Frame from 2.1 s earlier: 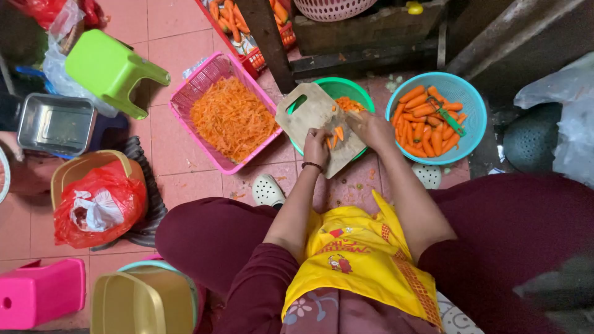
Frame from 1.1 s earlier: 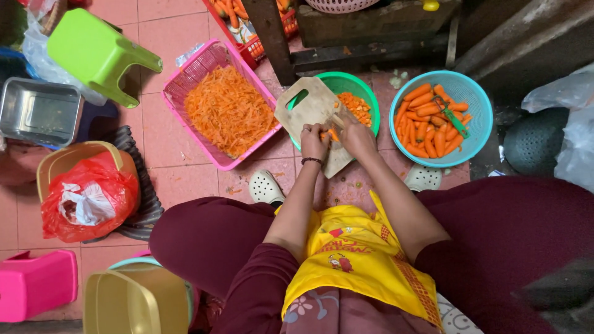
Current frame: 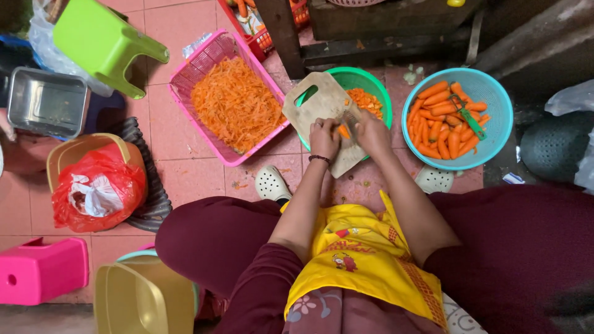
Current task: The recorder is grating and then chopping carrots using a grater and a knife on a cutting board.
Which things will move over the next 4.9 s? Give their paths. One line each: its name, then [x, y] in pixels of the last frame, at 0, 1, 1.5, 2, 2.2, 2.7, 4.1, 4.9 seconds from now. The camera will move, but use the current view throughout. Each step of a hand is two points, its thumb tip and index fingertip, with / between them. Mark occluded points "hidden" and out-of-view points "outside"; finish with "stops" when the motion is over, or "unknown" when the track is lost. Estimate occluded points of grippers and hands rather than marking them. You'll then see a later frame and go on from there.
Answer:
wooden-handled chopping knife: [351, 117] [343, 117] [342, 120] [347, 117] [345, 117] [345, 118] [345, 117] [433, 92]
left hand: [336, 132]/[337, 125] [340, 134]/[338, 131] [340, 136]/[337, 135] [326, 131]/[333, 128] [330, 138]/[331, 131] [337, 137]/[335, 132] [319, 139]/[289, 117] [323, 140]/[296, 113]
right hand: [358, 126]/[360, 120] [350, 128]/[350, 123] [348, 128]/[349, 124] [353, 130]/[353, 112] [353, 131]/[354, 124] [351, 127]/[353, 119] [354, 124]/[355, 119] [433, 93]/[441, 93]

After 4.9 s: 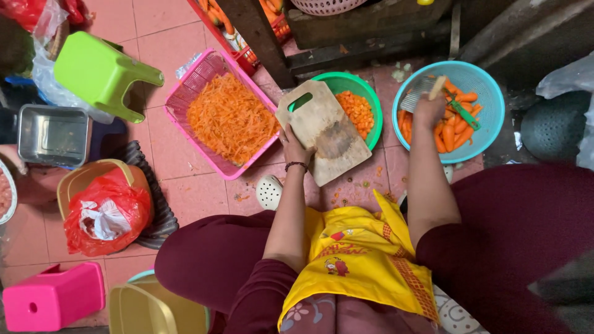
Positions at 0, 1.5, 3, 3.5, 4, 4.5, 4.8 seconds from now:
wooden-handled chopping knife: [423, 92] [335, 128] [329, 198] [341, 129] [330, 133] [334, 132] [335, 132]
whole peeled carrot: hidden [321, 139] [301, 130] [332, 143] stops
left hand: [315, 149]/[287, 124] [322, 145]/[320, 135] [297, 133]/[286, 123] [332, 152]/[328, 140] [331, 153]/[329, 143] [329, 144]/[324, 138] [335, 153]/[328, 136]
right hand: [423, 92]/[432, 92] [342, 140]/[348, 128] [326, 199]/[326, 194] [346, 144]/[349, 135] [336, 143]/[336, 135] stops

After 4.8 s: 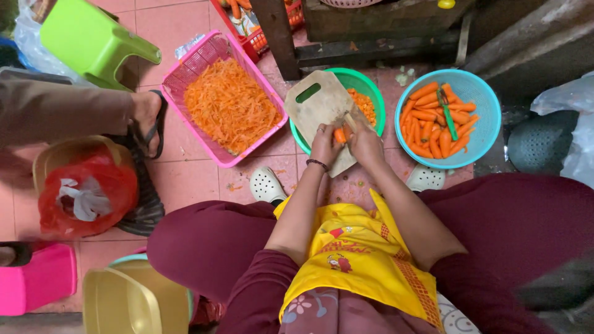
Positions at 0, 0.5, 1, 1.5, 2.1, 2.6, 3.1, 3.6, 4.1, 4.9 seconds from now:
wooden-handled chopping knife: [348, 123] [339, 121] [338, 122] [343, 117] [337, 123] [337, 123] [336, 127] [354, 117] [344, 124] [338, 124]
left hand: [344, 145]/[338, 128] [336, 129]/[330, 126] [338, 129]/[334, 127] [338, 134]/[333, 128] [336, 134]/[333, 129] [331, 133]/[331, 129] [331, 132]/[333, 131] [339, 137]/[343, 133] stops
right hand: [350, 133]/[353, 123] [345, 132]/[346, 122] [345, 134]/[344, 121] [349, 131]/[350, 122] [349, 136]/[342, 116] [347, 133]/[344, 116] [345, 140]/[340, 121] [360, 128]/[363, 118] [353, 137]/[353, 130] [346, 135]/[346, 128]

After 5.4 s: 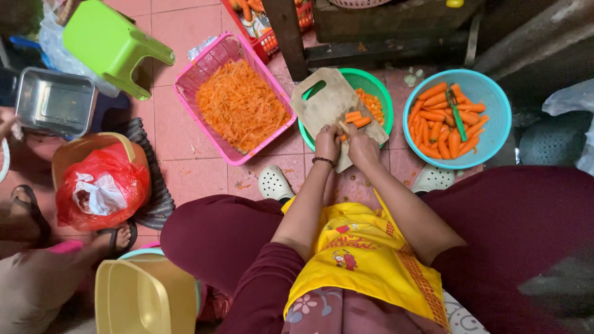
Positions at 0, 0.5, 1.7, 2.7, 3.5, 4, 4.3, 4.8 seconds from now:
whole peeled carrot: [343, 138] hidden [323, 109] [342, 131] [341, 132] stops
left hand: [339, 138]/[339, 136] [341, 140]/[338, 139] [321, 108]/[326, 102] [340, 132]/[338, 127] [335, 130]/[336, 129] [339, 140]/[336, 132] stops

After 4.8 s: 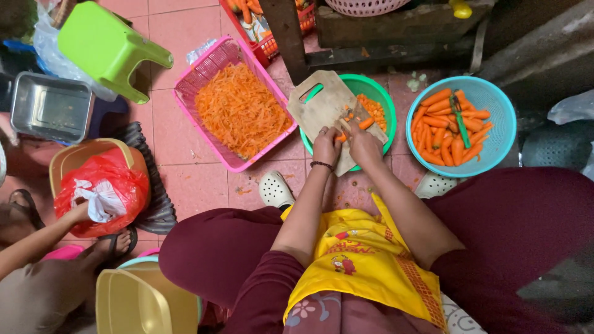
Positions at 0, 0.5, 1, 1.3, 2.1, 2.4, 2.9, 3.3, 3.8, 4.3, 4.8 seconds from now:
wooden-handled chopping knife: [344, 126] [343, 126] [342, 131] [355, 122] [343, 142] [374, 103] [366, 112] [350, 120] [344, 123] [351, 125] [345, 126]
cut carrot section: [366, 123] [366, 123] [366, 123] [355, 118] [330, 104] [332, 140] [339, 138] [344, 134] [342, 135] [341, 139] [343, 140]
left hand: [340, 141]/[339, 136] [343, 138]/[340, 136] [338, 138]/[337, 138] [336, 137]/[334, 137] [327, 108]/[326, 98] [334, 141]/[326, 135] [336, 139]/[335, 133] [340, 135]/[337, 130] [339, 137]/[337, 131] stops
right hand: [354, 139]/[352, 125] [350, 139]/[350, 132] [349, 143]/[347, 131] [360, 132]/[362, 113] [352, 150]/[346, 140] [380, 114]/[381, 108] [370, 121]/[369, 112] [355, 132]/[356, 117] [354, 135]/[353, 130] [355, 136]/[358, 126] [354, 140]/[354, 133]

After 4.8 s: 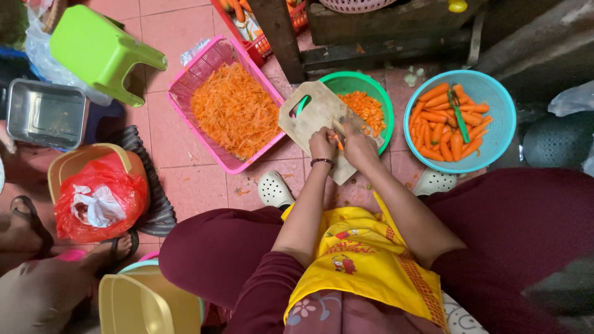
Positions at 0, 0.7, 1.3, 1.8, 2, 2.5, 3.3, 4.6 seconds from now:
wooden-handled chopping knife: [339, 128] [363, 121] [345, 125] [341, 124] [338, 131] [335, 134] [354, 125] [339, 129]
right hand: [348, 142]/[348, 135] [371, 132]/[372, 127] [354, 136]/[352, 130] [352, 136]/[346, 124] [352, 133]/[343, 132] [351, 133]/[339, 133] [362, 138]/[365, 133] [347, 145]/[348, 129]

